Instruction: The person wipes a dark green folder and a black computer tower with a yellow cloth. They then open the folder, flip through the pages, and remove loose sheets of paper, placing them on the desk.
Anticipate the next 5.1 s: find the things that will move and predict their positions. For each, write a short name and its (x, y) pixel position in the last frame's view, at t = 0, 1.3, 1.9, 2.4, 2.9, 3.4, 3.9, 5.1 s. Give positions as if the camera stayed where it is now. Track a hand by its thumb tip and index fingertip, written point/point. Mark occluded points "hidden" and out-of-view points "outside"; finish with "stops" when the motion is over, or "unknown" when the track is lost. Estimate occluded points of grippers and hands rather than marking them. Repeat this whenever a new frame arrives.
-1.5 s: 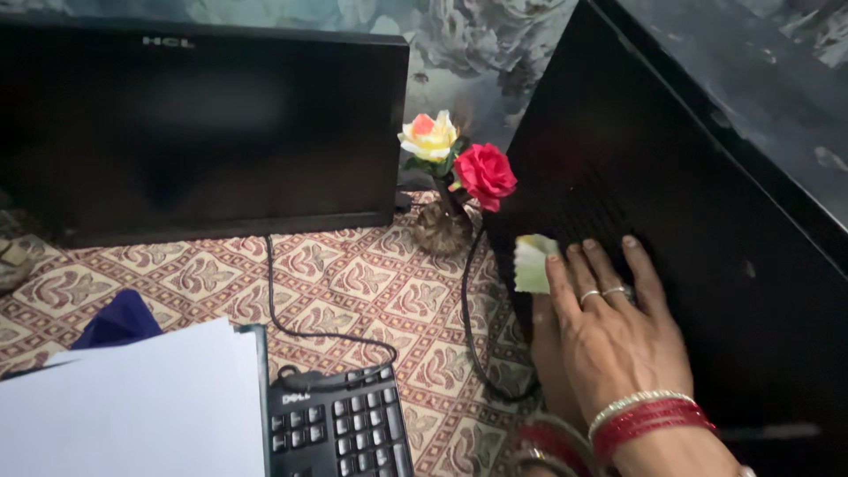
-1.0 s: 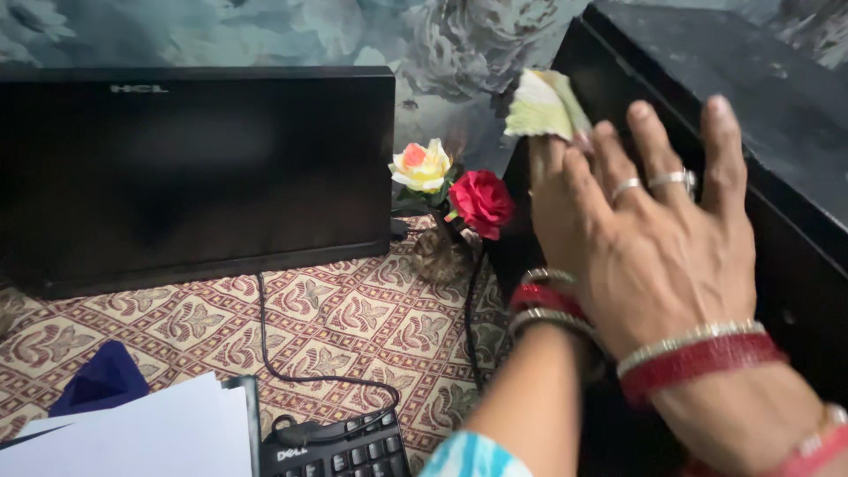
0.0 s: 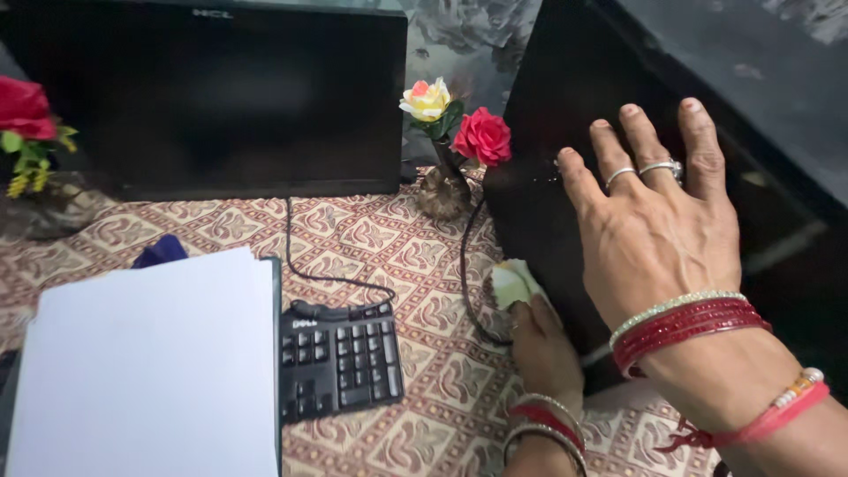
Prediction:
yellow and white cloth: (514, 285) (690, 19) outside outside outside (816, 21) outside outside
left hand: (537, 275)/(524, 257) outside outside outside outside (705, 73)/(637, 17) outside outside
right hand: (600, 211)/(572, 153) (751, 137)/(711, 62) (631, 20)/outside outside outside (737, 53)/(824, 44) outside outside

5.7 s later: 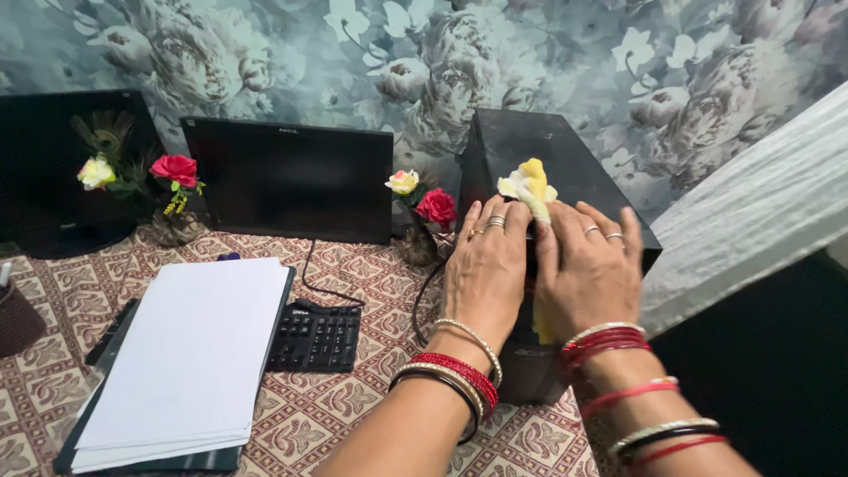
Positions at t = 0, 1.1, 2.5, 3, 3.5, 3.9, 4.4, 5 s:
yellow and white cloth: (530, 191) (522, 335) (527, 409) (525, 465) (506, 311) (525, 325) (569, 214) (539, 189)
left hand: (523, 235)/(523, 209) (502, 364)/(512, 340) (470, 420)/(475, 397) outside (455, 336)/(452, 300) (464, 333)/(451, 271) (501, 222)/(517, 179) (522, 185)/(510, 148)
right hand: (545, 231)/(549, 210) (534, 349)/(529, 343) (491, 440)/(489, 412) outside (484, 358)/(498, 322) (475, 358)/(499, 320) (526, 237)/(539, 197) (538, 216)/(525, 194)

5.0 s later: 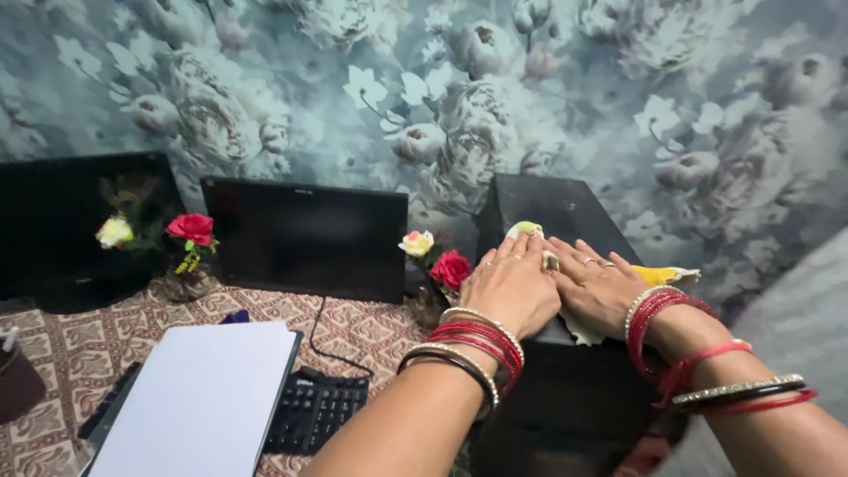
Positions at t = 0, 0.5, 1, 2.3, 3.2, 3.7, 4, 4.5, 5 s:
yellow and white cloth: (563, 272) (548, 217) (554, 190) (583, 295) (554, 221) (544, 180) (551, 181) (563, 212) (581, 283)
left hand: (545, 274)/(531, 232) (528, 213)/(518, 187) (532, 183)/(522, 175) (564, 316)/(563, 292) (533, 220)/(521, 196) (529, 174)/(521, 163) (535, 172)/(540, 142) (551, 229)/(546, 200) (572, 317)/(562, 274)
right hand: (562, 297)/(547, 272) (538, 227)/(531, 200) (539, 188)/(538, 169) (599, 331)/(575, 294) (544, 231)/(544, 200) (541, 186)/(536, 166) (543, 183)/(547, 165) (559, 235)/(560, 204) (598, 333)/(571, 303)

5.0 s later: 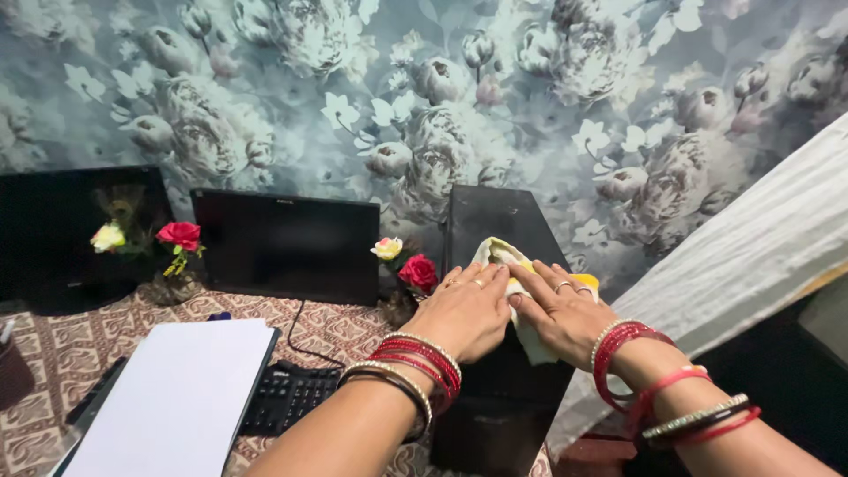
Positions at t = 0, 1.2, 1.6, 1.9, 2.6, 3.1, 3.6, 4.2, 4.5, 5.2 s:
yellow and white cloth: (517, 278) (493, 199) (504, 196) (515, 194) (530, 262) (574, 294) (570, 364) (534, 419) (493, 410) (532, 449)
left hand: (504, 303)/(501, 270) (479, 205)/(475, 187) (488, 192)/(487, 180) (499, 198)/(502, 181) (518, 277)/(519, 256) (525, 350)/(542, 305) (534, 415)/(543, 370) (517, 461)/(520, 437) (474, 431)/(474, 408) (513, 464)/(518, 452)
right hand: (532, 321)/(513, 297) (486, 214)/(485, 200) (497, 205)/(495, 194) (515, 218)/(508, 199) (537, 304)/(517, 278) (547, 356)/(563, 312) (534, 414)/(565, 369) (530, 459)/(537, 424) (498, 445)/(499, 416) (530, 452)/(538, 433)

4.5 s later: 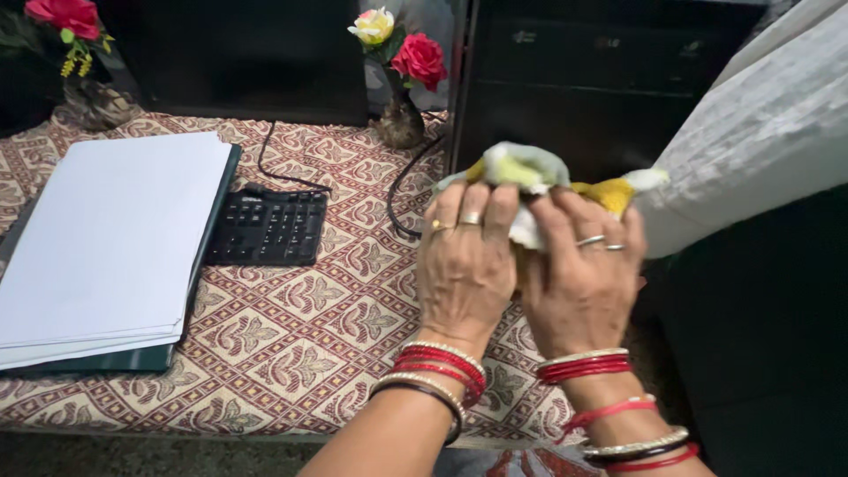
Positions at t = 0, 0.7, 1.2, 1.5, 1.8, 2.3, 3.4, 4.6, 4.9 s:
yellow and white cloth: (537, 188) (585, 242) (501, 303) (478, 298) (519, 300) (591, 170) outside outside outside
left hand: (507, 216)/(509, 183) (559, 260)/(570, 242) (464, 308)/(478, 295) (443, 297)/(447, 290) (490, 297)/(494, 291) (573, 173)/(580, 132) outside outside outside
right hand: (537, 240)/(545, 197) (577, 253)/(593, 225) (524, 304)/(526, 298) (500, 304)/(508, 299) (535, 296)/(543, 289) (596, 206)/(608, 214) (585, 4)/outside outside outside

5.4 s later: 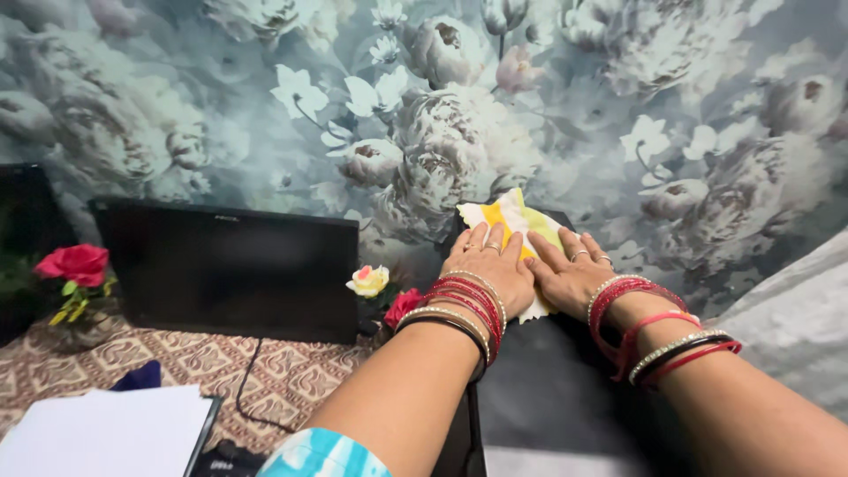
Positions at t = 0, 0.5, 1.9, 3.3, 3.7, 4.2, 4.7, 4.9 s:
yellow and white cloth: (519, 238) (537, 309) (521, 261) (510, 229) (518, 267) (534, 374) (547, 427) (546, 382)
left hand: (523, 263)/(513, 233) (551, 364)/(531, 314) (519, 288)/(501, 250) (500, 235)/(485, 205) (518, 296)/(495, 252) (532, 416)/(501, 347) (553, 467)/(518, 400) (537, 388)/(494, 321)
right hand: (534, 278)/(525, 259) (571, 368)/(546, 330) (545, 311)/(521, 284) (525, 263)/(508, 240) (541, 316)/(518, 284) (561, 434)/(527, 380) (558, 454)/(545, 407) (539, 405)/(528, 339)

